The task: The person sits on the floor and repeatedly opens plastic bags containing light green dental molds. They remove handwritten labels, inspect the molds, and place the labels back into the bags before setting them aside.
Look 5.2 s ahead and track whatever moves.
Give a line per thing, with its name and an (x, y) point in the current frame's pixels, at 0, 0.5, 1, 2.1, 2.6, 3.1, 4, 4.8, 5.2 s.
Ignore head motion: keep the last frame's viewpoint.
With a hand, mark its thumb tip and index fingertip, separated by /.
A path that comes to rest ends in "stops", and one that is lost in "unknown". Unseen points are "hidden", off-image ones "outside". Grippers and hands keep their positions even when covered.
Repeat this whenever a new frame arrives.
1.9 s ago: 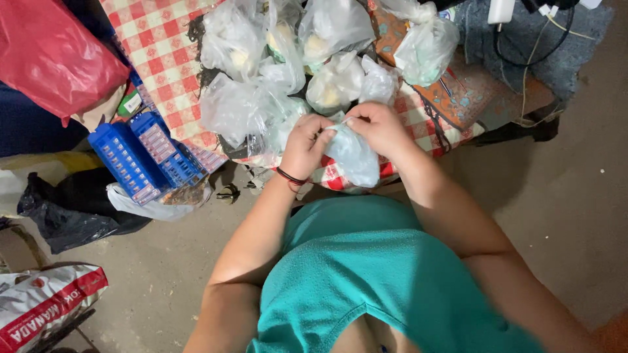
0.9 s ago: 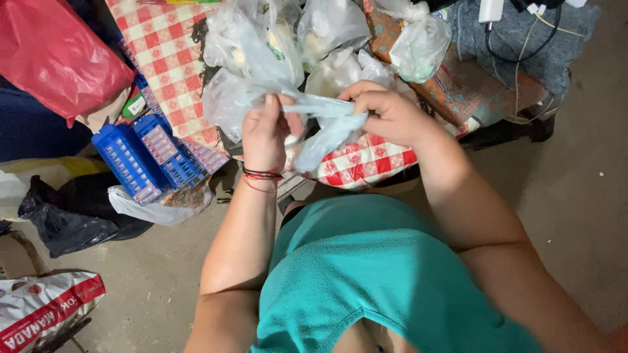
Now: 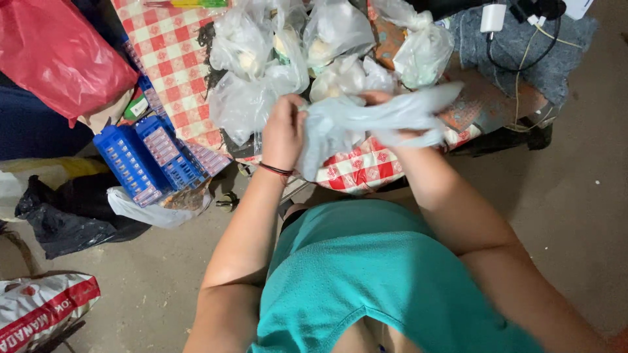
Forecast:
light blue plastic bag: (348, 120) (345, 79) (388, 53) (358, 116) (353, 108) (368, 123) (361, 119) (366, 124) (361, 126)
handwritten white paper label: hidden hidden hidden hidden hidden (371, 137) (369, 131) (401, 128) (394, 139)
left hand: (304, 112)/(300, 105) (339, 118)/(325, 99) (362, 111)/(358, 87) (329, 135)/(315, 132) (327, 136)/(340, 115) (340, 173)/(330, 170) (347, 134)/(359, 112) (335, 154)/(334, 130) (334, 139)/(337, 124)
right hand: (353, 111)/(354, 115) (351, 117)/(352, 97) (362, 92)/(373, 85) (404, 122)/(396, 100) (362, 146)/(362, 130) (370, 148)/(384, 147) (370, 147)/(371, 119) (407, 134)/(406, 126) (402, 133)/(404, 123)

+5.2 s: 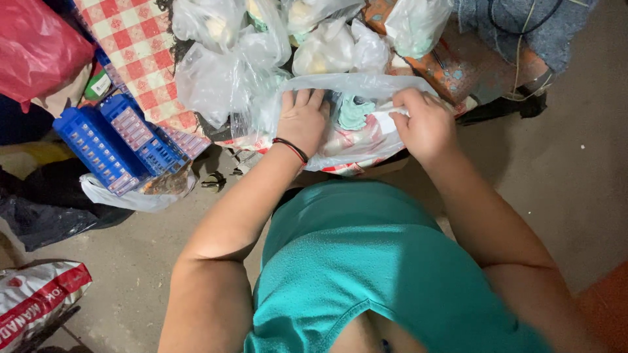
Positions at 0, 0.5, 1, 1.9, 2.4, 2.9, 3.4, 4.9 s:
light blue plastic bag: (353, 118) (385, 113) stops
handwritten white paper label: (388, 120) (343, 112) (349, 115) (347, 129) (361, 114) (364, 120) (368, 124) (372, 129)
left hand: (321, 120)/(325, 104) (348, 113)/(344, 103) (351, 137)/(347, 95) (337, 104)/(319, 98) (319, 103)/(305, 104) (324, 108)/(307, 114) (330, 109)/(310, 117) (326, 120)/(306, 134)
right hand: (396, 113)/(398, 102) (363, 126)/(355, 130) (365, 117)/(370, 91) (350, 128)/(358, 101) (394, 92)/(412, 92) (406, 103)/(422, 107) (412, 111)/(429, 116) (418, 112)/(436, 118)

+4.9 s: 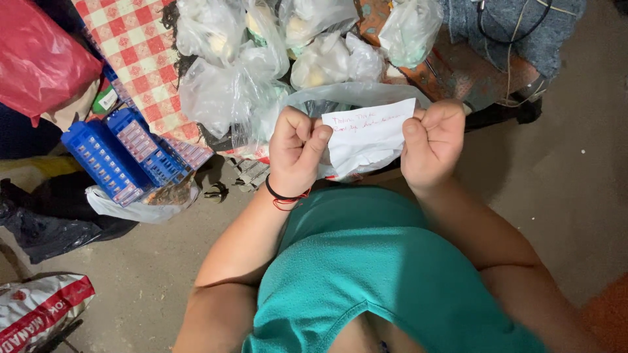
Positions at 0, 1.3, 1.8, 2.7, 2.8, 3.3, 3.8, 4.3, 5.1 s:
light blue plastic bag: (358, 103) (358, 103) (353, 122) (347, 115) (346, 115) (352, 112) stops
handwritten white paper label: (366, 135) (373, 107) (329, 129) (333, 136) stops
light green dental mold: hidden hidden (352, 118) (367, 139) (367, 145) (364, 160) (372, 170) (374, 177) (377, 185)
left hand: (322, 127)/(303, 141) (367, 153)/(348, 122) (340, 148)/(339, 149) (335, 122)/(326, 100) (326, 123)/(319, 89) (338, 172)/(331, 123) (340, 177)/(334, 129) (342, 188)/(338, 141) (353, 207)/(348, 172)
right hand: (410, 118)/(428, 123) (402, 101)/(416, 103) (372, 130)/(367, 128) (380, 126)/(378, 119) (378, 133)/(375, 123) (390, 159)/(381, 127) (407, 172)/(401, 141) (416, 172)/(409, 144) (406, 168)/(399, 146)

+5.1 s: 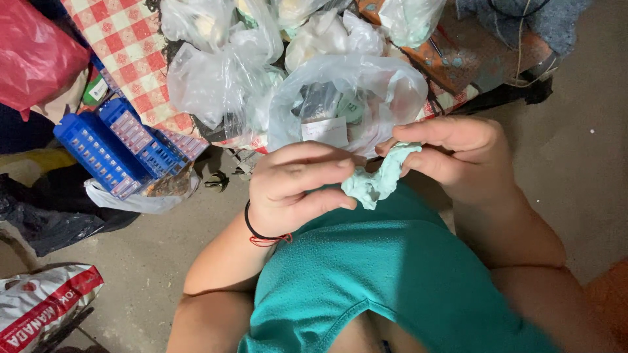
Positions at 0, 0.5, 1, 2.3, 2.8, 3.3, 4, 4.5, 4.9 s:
light green dental mold: (378, 178) (375, 170) (375, 167) (379, 107) (384, 107) (390, 96) (381, 106) (375, 119) (374, 147)
left hand: (352, 203)/(346, 167) (342, 178)/(335, 129) (347, 176)/(336, 123) (318, 131)/(324, 135) (337, 129)/(333, 129) (322, 113)/(343, 81) (332, 108)/(344, 96) (347, 105)/(347, 103) (346, 108)/(349, 104)
right hand: (409, 158)/(401, 135) (411, 161)/(405, 131) (411, 161)/(407, 128) (401, 110)/(398, 91) (393, 112)/(394, 98) (397, 110)/(400, 99) (390, 116)/(393, 106) (396, 119)/(391, 108) (399, 138)/(393, 125)

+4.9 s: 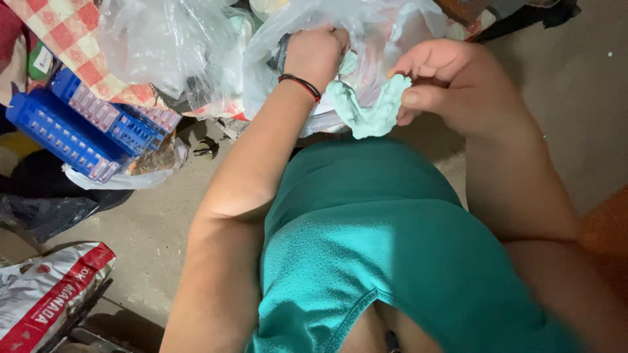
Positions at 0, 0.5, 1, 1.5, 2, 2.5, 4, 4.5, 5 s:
light blue plastic bag: (348, 57) (348, 57) (348, 57) (348, 57) (348, 57) (348, 57) (329, 56) (324, 55) (295, 59)
light green dental mold: (369, 112) (376, 121) (397, 95) (402, 96) (391, 76) (348, 64) (332, 57) hidden hidden
small green mold fragment: hidden hidden (328, 88) (337, 107) hidden hidden hidden hidden hidden
left hand: (333, 55)/(337, 50) (331, 56)/(334, 54) (328, 92)/(302, 75) (339, 112)/(316, 98) (332, 63)/(348, 54) (302, 109)/(298, 76) (293, 139)/(279, 80) (246, 75)/(233, 72) (234, 34)/(242, 61)
right hand: (401, 97)/(392, 80) (413, 100)/(397, 81) (435, 75)/(429, 50) (443, 81)/(435, 53) (418, 69)/(406, 56) (369, 53)/(367, 37) (374, 114)/(367, 56) (423, 34)/(425, 23) (381, 79)/(386, 85)

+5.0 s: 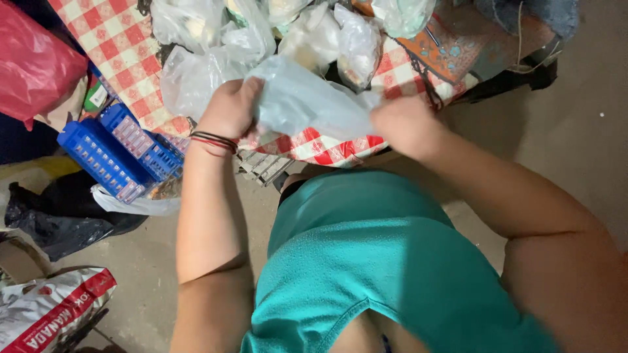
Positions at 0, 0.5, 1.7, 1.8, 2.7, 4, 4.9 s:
light blue plastic bag: (312, 103) (309, 103) (312, 107) (303, 101) (285, 100) (271, 102) (271, 102)
knotted white plastic bag with green mold: (403, 15) (403, 15) (403, 15) (403, 15) (403, 15) (451, 86) (315, 152)
left hand: (268, 82)/(271, 102) (298, 100)/(319, 92) (309, 93)/(304, 90) (295, 84)/(293, 86) (265, 113)/(248, 107) (327, 110)/(331, 99) (327, 123)/(322, 110)
right hand: (383, 123)/(387, 128) (325, 97)/(315, 91) (322, 90)/(309, 84) (315, 87)/(316, 73) (320, 98)/(318, 91) (415, 45)/(407, 28) (342, 124)/(342, 110)

